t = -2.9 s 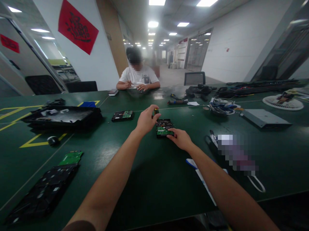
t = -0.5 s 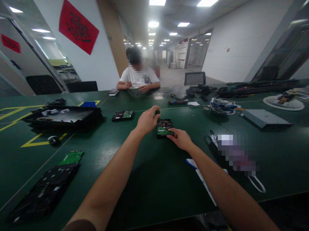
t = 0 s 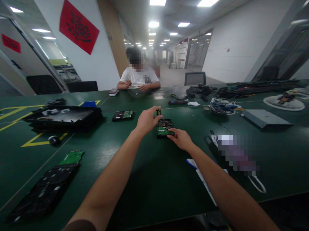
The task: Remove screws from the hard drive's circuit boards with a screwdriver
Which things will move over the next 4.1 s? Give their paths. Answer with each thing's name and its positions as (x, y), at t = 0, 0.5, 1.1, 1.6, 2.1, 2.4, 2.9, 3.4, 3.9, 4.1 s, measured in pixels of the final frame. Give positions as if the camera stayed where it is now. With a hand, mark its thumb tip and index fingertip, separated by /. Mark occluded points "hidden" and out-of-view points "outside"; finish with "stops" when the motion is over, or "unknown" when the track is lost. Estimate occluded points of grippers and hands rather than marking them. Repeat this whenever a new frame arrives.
black and yellow screwdriver: (159, 113) (156, 113) (155, 114) (156, 118) stops
left hand: (161, 116)/(161, 108) (161, 115)/(161, 110) (163, 112)/(162, 112) (159, 111)/(161, 114) (159, 112)/(162, 114) (157, 112)/(159, 115) (159, 112)/(161, 114) stops

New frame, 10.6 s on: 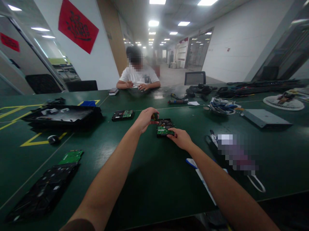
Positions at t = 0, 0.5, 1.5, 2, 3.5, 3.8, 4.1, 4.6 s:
right hand: (168, 135)/(169, 129) (168, 135)/(169, 129) (168, 135)/(169, 129) (169, 135)/(168, 129) (168, 135)/(169, 129) (170, 131)/(172, 125) (179, 129)/(178, 126) (176, 130)/(175, 127)

